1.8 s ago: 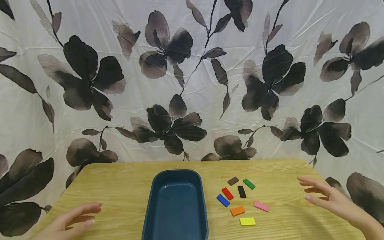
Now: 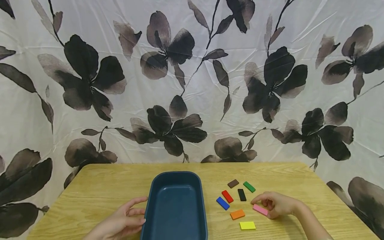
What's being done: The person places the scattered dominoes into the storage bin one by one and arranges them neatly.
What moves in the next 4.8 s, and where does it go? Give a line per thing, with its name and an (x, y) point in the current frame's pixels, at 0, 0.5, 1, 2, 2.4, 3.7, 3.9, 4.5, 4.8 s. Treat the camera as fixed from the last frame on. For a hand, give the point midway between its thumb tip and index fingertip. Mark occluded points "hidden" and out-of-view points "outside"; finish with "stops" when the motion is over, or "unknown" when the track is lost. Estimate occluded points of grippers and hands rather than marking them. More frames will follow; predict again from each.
pink domino: (260, 210) (260, 212) (261, 209) (252, 191) (243, 186) (203, 172) (195, 172) (173, 179) (167, 183)
right hand: (255, 210) (253, 211) (255, 209) (245, 190) (236, 185) (197, 172) (189, 173) (169, 180) (162, 184)

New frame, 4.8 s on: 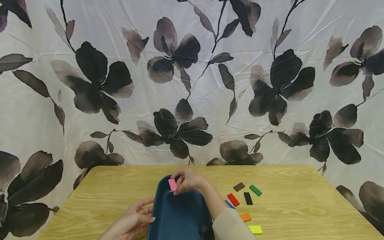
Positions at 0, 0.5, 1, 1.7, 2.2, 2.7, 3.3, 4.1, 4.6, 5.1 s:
pink domino: (173, 185) (169, 195) (170, 198) stops
right hand: (168, 186) (164, 195) (167, 198) (168, 184) (188, 171) (220, 172) (243, 178) (250, 188) (246, 191) (247, 190)

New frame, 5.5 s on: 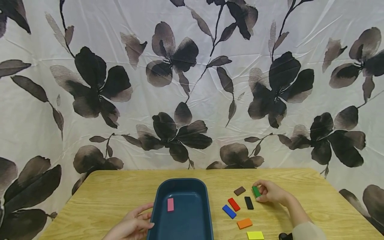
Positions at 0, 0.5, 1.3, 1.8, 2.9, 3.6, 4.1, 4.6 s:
green domino: (256, 192) (255, 187) (241, 176) (228, 174) (200, 171) (180, 178) (173, 187) (175, 195)
right hand: (247, 192) (247, 188) (234, 177) (222, 174) (193, 172) (174, 178) (167, 187) (169, 196)

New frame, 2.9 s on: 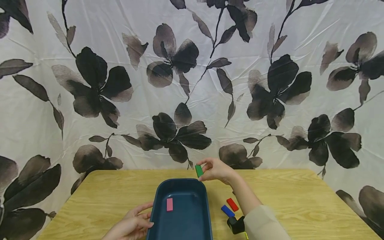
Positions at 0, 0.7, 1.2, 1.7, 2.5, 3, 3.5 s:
green domino: (199, 171) (180, 177) (173, 187) (175, 195) (177, 200) stops
right hand: (192, 172) (174, 177) (166, 187) (169, 196) (171, 201) stops

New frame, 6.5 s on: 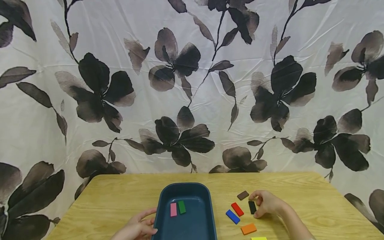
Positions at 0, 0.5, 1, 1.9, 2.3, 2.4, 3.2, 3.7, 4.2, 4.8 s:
black domino: (253, 207) (252, 206) (243, 193) (229, 180) (216, 177) (213, 176) (193, 182) (185, 187) (186, 199) (188, 204)
right hand: (246, 207) (245, 206) (237, 193) (222, 181) (210, 177) (208, 178) (188, 183) (181, 187) (180, 200) (183, 205)

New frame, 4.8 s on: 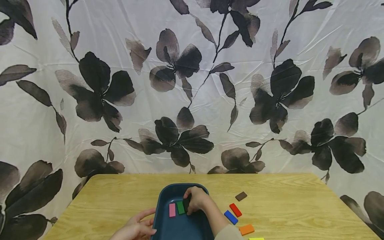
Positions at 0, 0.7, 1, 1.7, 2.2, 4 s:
right hand: (182, 205) (187, 184) (201, 179) (224, 185) (238, 199) (247, 235)

